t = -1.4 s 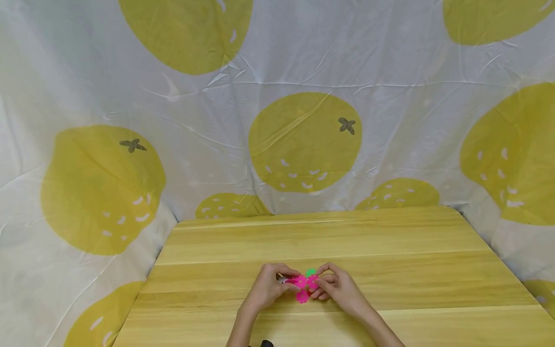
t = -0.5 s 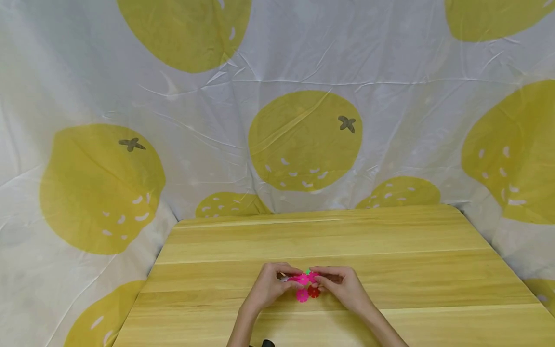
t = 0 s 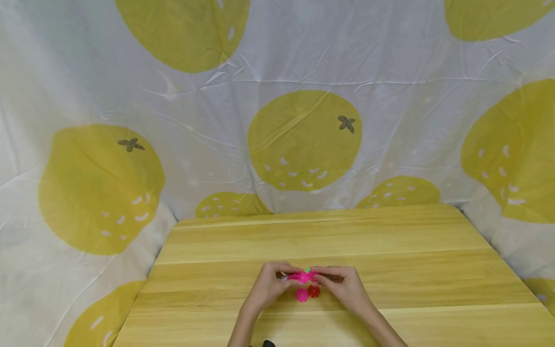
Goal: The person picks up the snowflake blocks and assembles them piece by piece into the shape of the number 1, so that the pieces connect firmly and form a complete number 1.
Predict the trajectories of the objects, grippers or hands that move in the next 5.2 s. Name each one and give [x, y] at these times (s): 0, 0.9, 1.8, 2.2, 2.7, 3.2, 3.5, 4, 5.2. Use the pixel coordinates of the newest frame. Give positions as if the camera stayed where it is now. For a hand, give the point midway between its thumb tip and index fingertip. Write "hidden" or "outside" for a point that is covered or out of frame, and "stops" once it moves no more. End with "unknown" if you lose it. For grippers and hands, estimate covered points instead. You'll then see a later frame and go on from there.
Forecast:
pink snowflake block: [310, 277] [309, 278] [308, 278] [308, 277] [308, 278] [310, 276] [311, 277] [311, 278] [299, 279]
right hand: [308, 275] [307, 277] [307, 276] [306, 275] [306, 276] [308, 273] [310, 272] [309, 275] [310, 287]

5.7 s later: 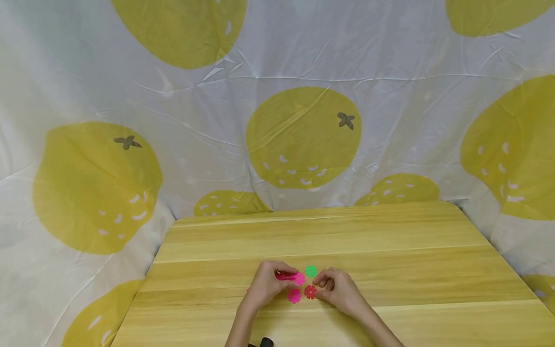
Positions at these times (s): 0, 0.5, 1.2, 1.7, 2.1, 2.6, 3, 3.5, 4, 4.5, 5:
red snowflake block: [310, 291] [309, 292] [317, 283] [314, 276] stops
right hand: [308, 291] [303, 291] [309, 284] [306, 276] [306, 274] [306, 273] [306, 274] [307, 276] [307, 276] [304, 277] [307, 273]

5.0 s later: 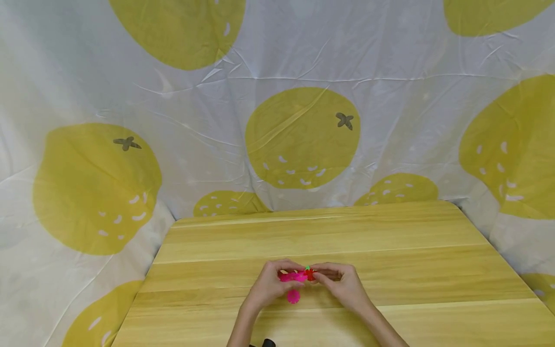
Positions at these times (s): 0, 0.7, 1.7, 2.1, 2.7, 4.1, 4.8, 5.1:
pink snowflake block: [301, 277] [301, 276] [298, 275] [291, 274] [288, 275] [292, 277] stops
red snowflake block: [310, 275] [310, 275] [309, 276] [299, 275] [297, 276] [301, 277] stops
green snowflake block: [309, 269] [309, 269] [309, 269] [309, 269] [309, 269] [320, 271] [319, 274] [317, 276]

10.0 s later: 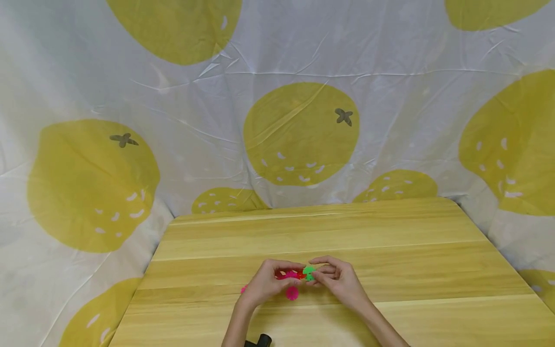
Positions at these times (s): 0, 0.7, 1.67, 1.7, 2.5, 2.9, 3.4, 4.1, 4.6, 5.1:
multicolored snowflake block chain: [284, 276] [286, 275] [270, 270] [270, 270] [272, 270] [274, 271] [282, 275] stops
pink snowflake block: [292, 275] [291, 274] [275, 268] [275, 268] [275, 270] [278, 271] [284, 275] stops
red snowflake block: [301, 275] [300, 274] [282, 268] [282, 268] [283, 270] [286, 271] [292, 276] stops
green snowflake block: [309, 273] [308, 273] [291, 268] [291, 268] [292, 270] [295, 271] [301, 275] stops
pink snowflake block: [292, 293] [292, 293] [292, 293] [292, 293] [298, 293] [310, 287] [313, 276] [313, 271] stops
left hand: [299, 277] [300, 275] [285, 270] [284, 270] [284, 272] [288, 272] [294, 277] stops
right hand: [305, 270] [307, 270] [295, 285] [293, 286] [290, 295] [302, 286] [306, 275] stops

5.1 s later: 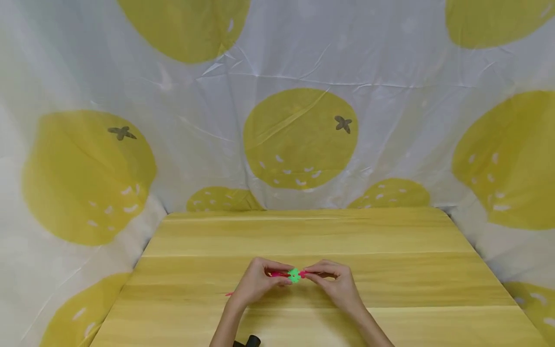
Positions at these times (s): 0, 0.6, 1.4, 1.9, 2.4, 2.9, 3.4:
multicolored snowflake block chain: [275, 275] [275, 277] [282, 277] [279, 291] [289, 292] [298, 295] [302, 294]
pink snowflake block: [277, 274] [278, 277] [285, 276] [288, 278] [296, 277] [301, 280] [304, 278]
red snowflake block: [285, 275] [286, 278] [293, 276] [293, 269] [298, 267] [302, 270] [305, 268]
green snowflake block: [294, 276] [295, 279] [302, 278] [300, 261] [303, 258] stops
pink snowflake block: [304, 274] [304, 278] [310, 274] [306, 253] stops
left hand: [289, 277] [287, 280] [293, 279] [288, 265] [293, 265] [293, 271] [295, 270]
right hand: [301, 276] [297, 280] [302, 276] [304, 262] [297, 270] [299, 270] [302, 267]

